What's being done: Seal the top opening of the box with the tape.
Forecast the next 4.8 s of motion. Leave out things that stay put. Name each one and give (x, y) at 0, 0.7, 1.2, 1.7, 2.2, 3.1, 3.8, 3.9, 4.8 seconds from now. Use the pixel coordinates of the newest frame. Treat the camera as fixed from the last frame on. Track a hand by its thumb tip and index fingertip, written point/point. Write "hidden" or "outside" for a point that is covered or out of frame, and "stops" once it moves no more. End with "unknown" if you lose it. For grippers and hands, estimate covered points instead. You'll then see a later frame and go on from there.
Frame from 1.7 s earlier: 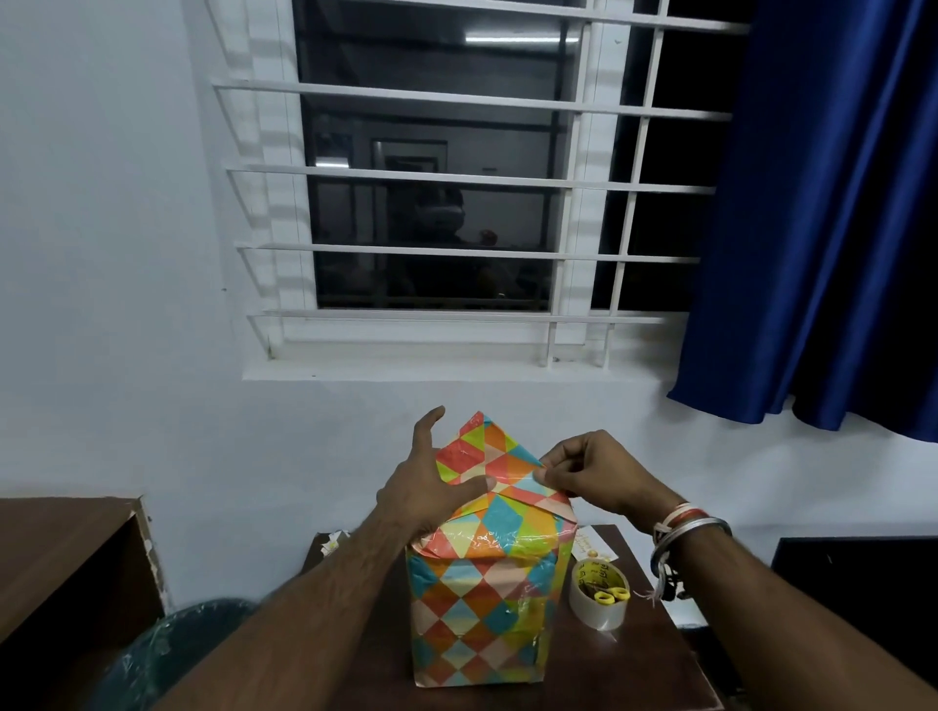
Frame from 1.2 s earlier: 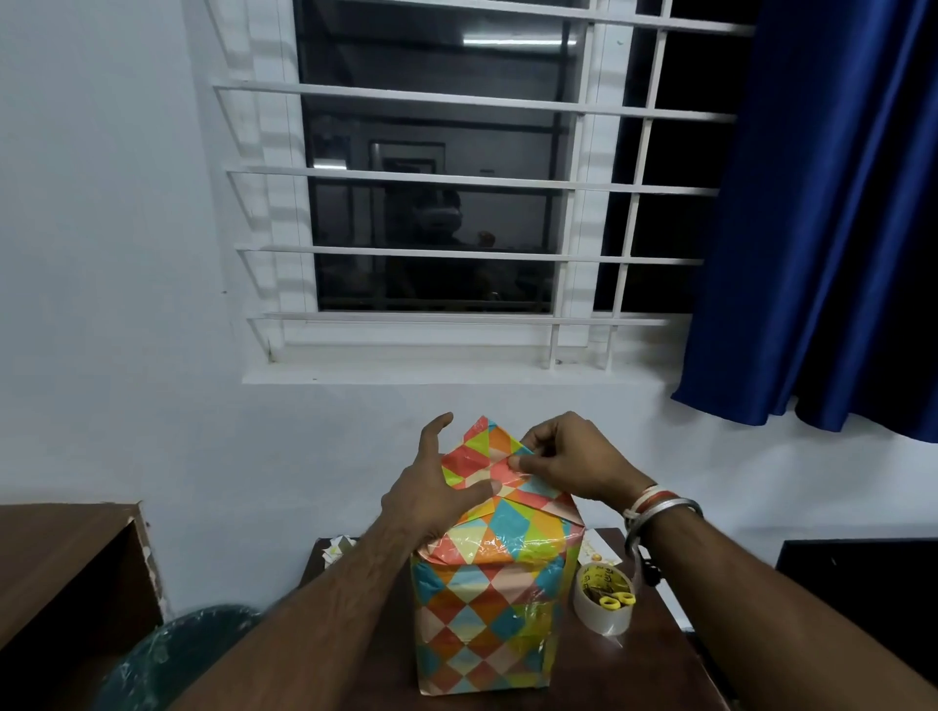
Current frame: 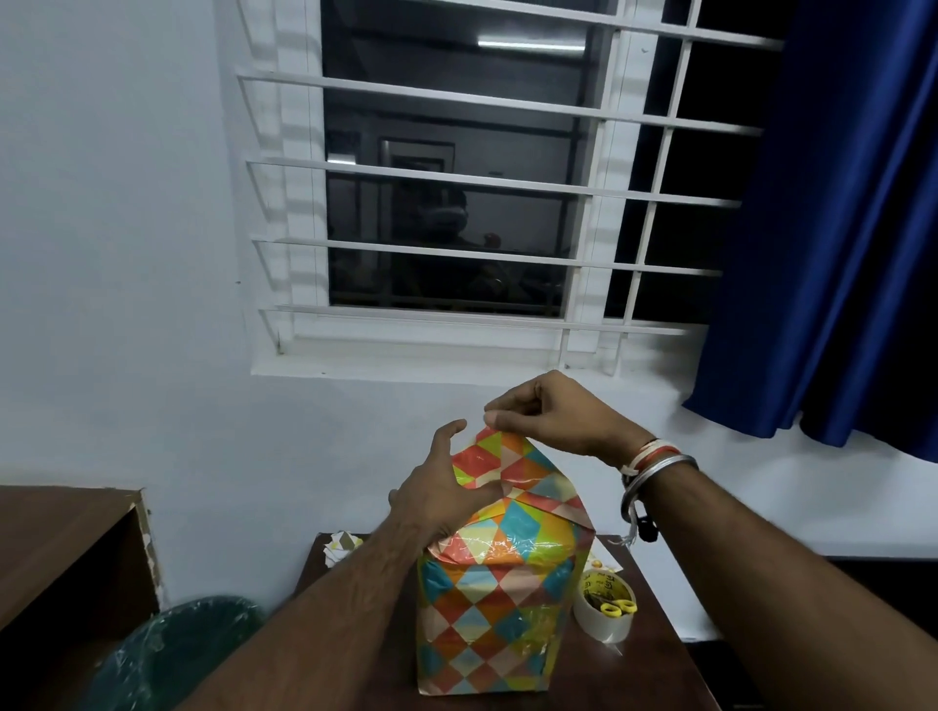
left hand: (518, 485)/(468, 428) (515, 478)/(469, 427) (495, 476)/(483, 465) (511, 438)/(503, 433) (526, 419)/(509, 378) (505, 488)/(504, 477) stops
right hand: (492, 414)/(487, 415) (493, 514)/(491, 498) (498, 501)/(493, 495) (498, 497)/(494, 491) (501, 498)/(494, 490) (542, 483)/(546, 487) (510, 446)/(512, 449) (507, 439)/(509, 442) (490, 414)/(485, 421)

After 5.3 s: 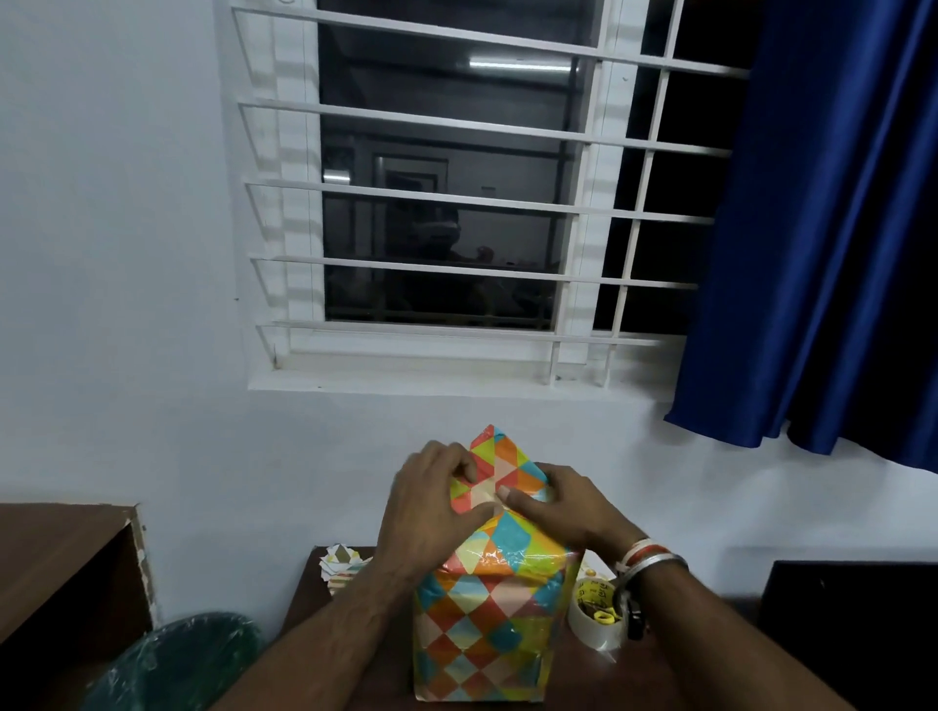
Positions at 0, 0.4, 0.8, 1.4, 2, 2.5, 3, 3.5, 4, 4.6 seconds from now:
left hand: (500, 501)/(474, 478) (498, 501)/(457, 420) (493, 468)/(486, 427) (489, 460)/(484, 449) (481, 463)/(491, 455) (470, 470)/(483, 471) (462, 461)/(482, 462) (477, 463)/(473, 453) (501, 482)/(481, 448) (488, 498)/(483, 464)
right hand: (500, 488)/(506, 482) (480, 474)/(493, 451) (484, 483)/(497, 450) (512, 463)/(498, 450) (517, 458)/(501, 454) (522, 461)/(505, 463) (527, 461)/(506, 464) (502, 465)/(510, 462) (500, 472)/(506, 444) (506, 484)/(497, 479)

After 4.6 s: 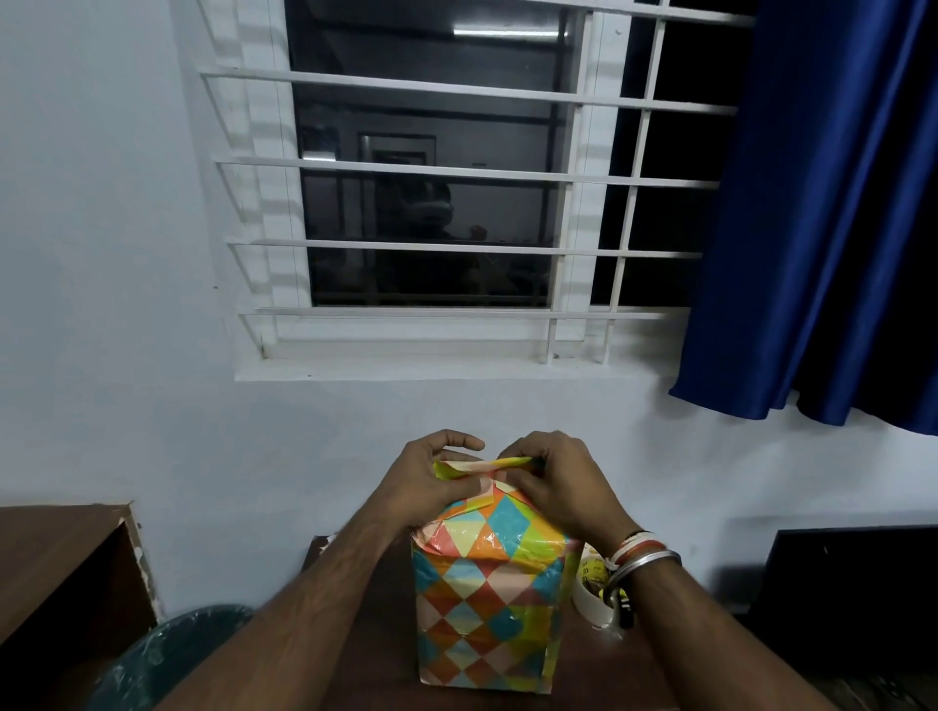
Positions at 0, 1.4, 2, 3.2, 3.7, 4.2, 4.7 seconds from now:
box wrapped in colorful diamond paper: (491, 576) (492, 592) (494, 593) (492, 585) (491, 531) (491, 529) (496, 536)
left hand: (487, 483)/(481, 449) (466, 504)/(463, 501) (462, 510)/(465, 491) (458, 489)/(437, 490) (460, 441)/(448, 457) (463, 438)/(447, 450) (461, 413)/(420, 428)
right hand: (505, 468)/(496, 463) (526, 523)/(506, 487) (511, 501)/(507, 470) (532, 495)/(540, 494) (519, 444)/(524, 458) (525, 426)/(535, 439) (516, 476)/(576, 443)

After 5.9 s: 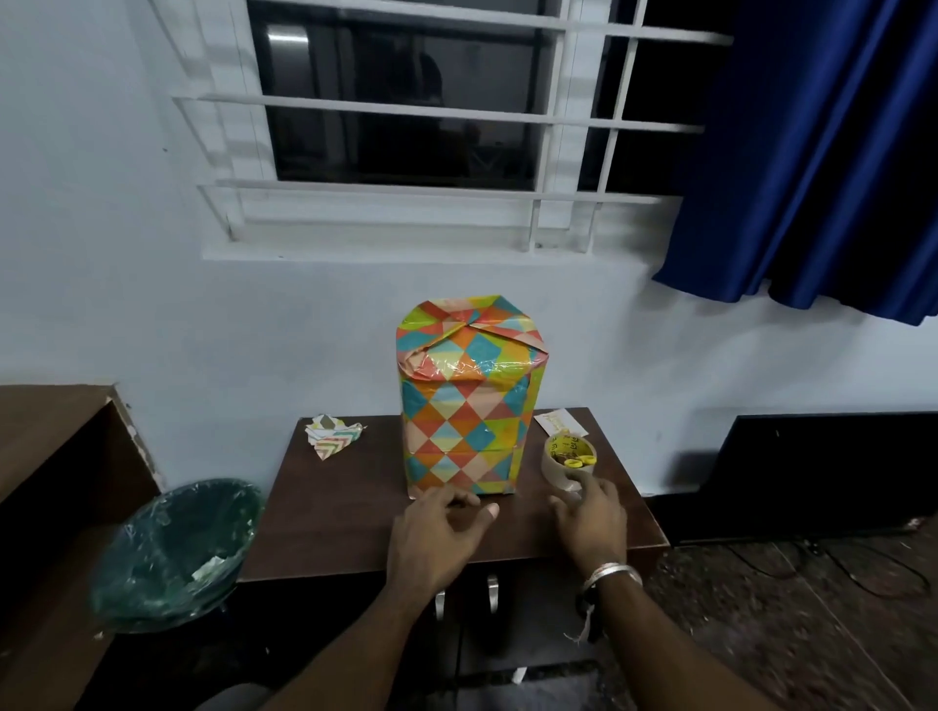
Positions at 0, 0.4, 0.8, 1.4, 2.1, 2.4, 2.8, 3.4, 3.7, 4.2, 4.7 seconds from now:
roll of clear tape: (569, 462) (562, 454) (521, 511) (438, 537) (444, 510) (443, 502) (438, 496) (441, 515) (440, 510) stops
small yellow-handled scissors: (579, 460) (570, 474) (562, 488) (549, 508) (513, 491) (513, 491) (513, 491) (513, 491) (513, 491) (513, 491) hidden
left hand: (496, 506)/(477, 509) (497, 519)/(485, 529) (514, 554)/(494, 488) (448, 534)/(422, 559) (466, 543)/(434, 495) (468, 548)/(439, 483) (476, 543)/(427, 484) (459, 512)/(445, 497) (452, 500)/(441, 490) stops
right hand: (556, 500)/(569, 473) (567, 473)/(555, 458) (545, 543)/(529, 531) (548, 513)/(544, 501) (482, 525)/(488, 508) (484, 519)/(503, 484) (485, 511)/(500, 478) (485, 534)/(489, 508) (488, 509)/(502, 469) (485, 515)/(493, 486) (490, 492)/(482, 500)

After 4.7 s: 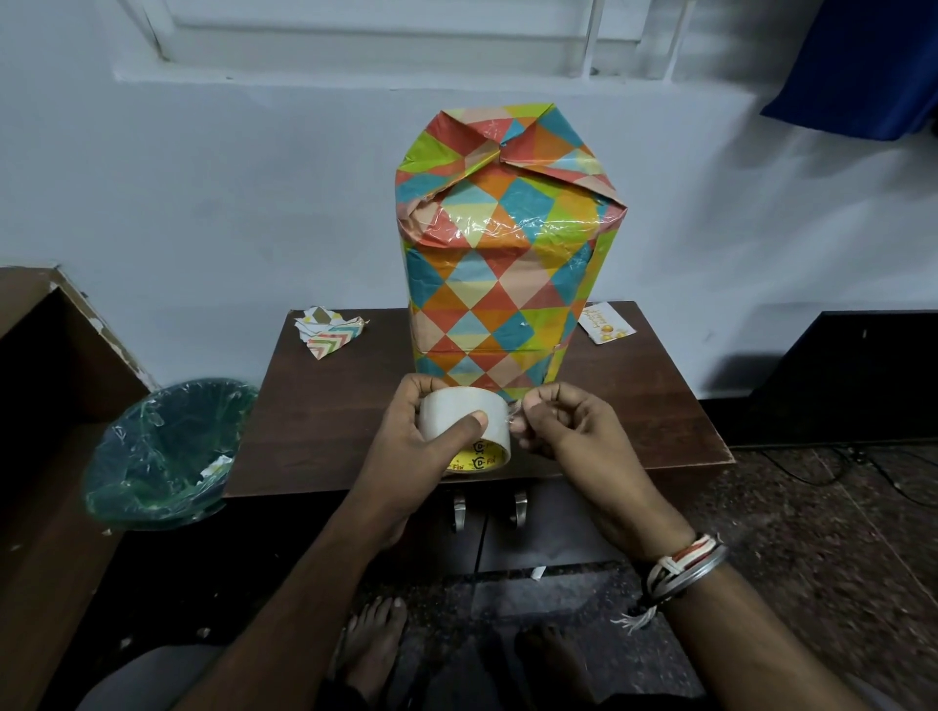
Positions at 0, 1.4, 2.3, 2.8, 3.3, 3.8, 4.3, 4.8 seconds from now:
roll of clear tape: (465, 428) (491, 454) (487, 478) (479, 505) (473, 530) (465, 537) (455, 522) (447, 526)
small yellow-handled scissors: hidden hidden hidden hidden hidden hidden (582, 420) (577, 451)
left hand: (484, 421)/(454, 399) (509, 454)/(468, 449) (514, 452)/(509, 432) (515, 458)/(495, 456) (513, 479)/(509, 378) (509, 488)/(509, 371) (480, 430)/(484, 366) (489, 461)/(481, 361)
right hand: (526, 402)/(517, 412) (533, 386)/(529, 401) (535, 382)/(536, 377) (529, 389)/(533, 380) (523, 395)/(519, 384) (538, 395)/(553, 382) (584, 430)/(595, 415) (562, 467)/(587, 456)

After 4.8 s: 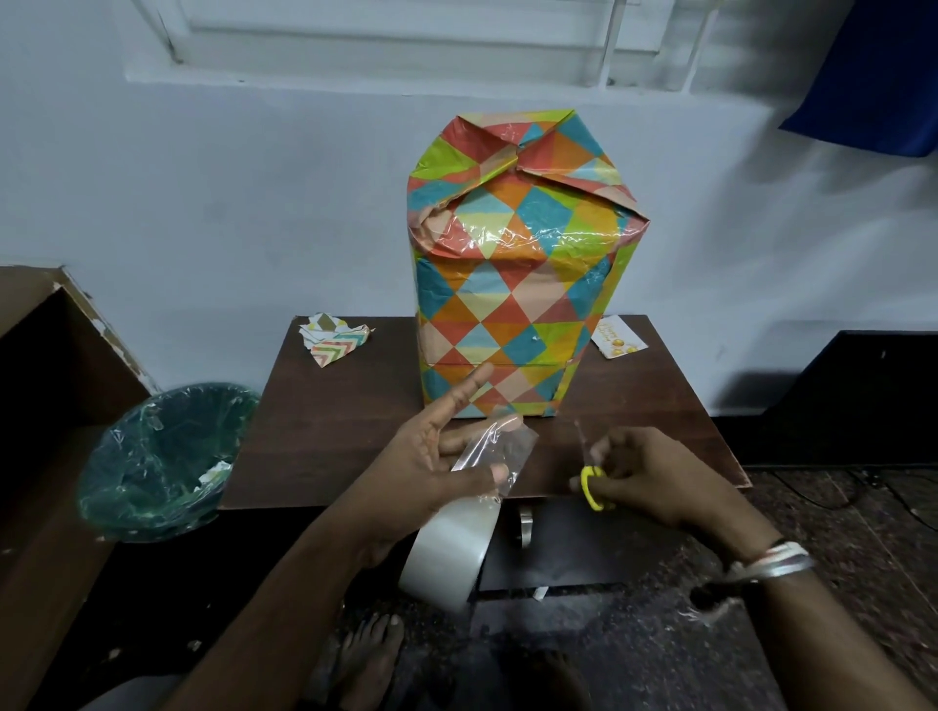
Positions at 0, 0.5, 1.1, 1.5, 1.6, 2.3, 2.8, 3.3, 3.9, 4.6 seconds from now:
roll of clear tape: (450, 550) (450, 559) (448, 565) (449, 568) (448, 568) (450, 573) (453, 573) (446, 547) (444, 547) (448, 561)
small yellow-handled scissors: (589, 474) (589, 517) (580, 521) (577, 520) (577, 520) (574, 512) (571, 508) (586, 510) (600, 449) hidden
cut piece of clear tape: hidden hidden hidden hidden hidden hidden hidden (502, 406) (502, 407) (504, 428)
left hand: (496, 481)/(490, 376) (500, 482)/(499, 373) (503, 499)/(505, 380) (502, 503)/(507, 385) (501, 502)/(506, 384) (504, 504)/(511, 388) (505, 502)/(511, 379) (492, 480)/(478, 361) (488, 477)/(481, 359) (505, 489)/(500, 356)
right hand: (571, 489)/(597, 477) (579, 529)/(566, 551) (573, 536)/(566, 556) (570, 544)/(568, 553) (571, 546)/(565, 547) (564, 529)/(558, 538) (563, 519)/(541, 521) (581, 527)/(589, 494) (613, 439)/(617, 441) (523, 412)/(520, 409)

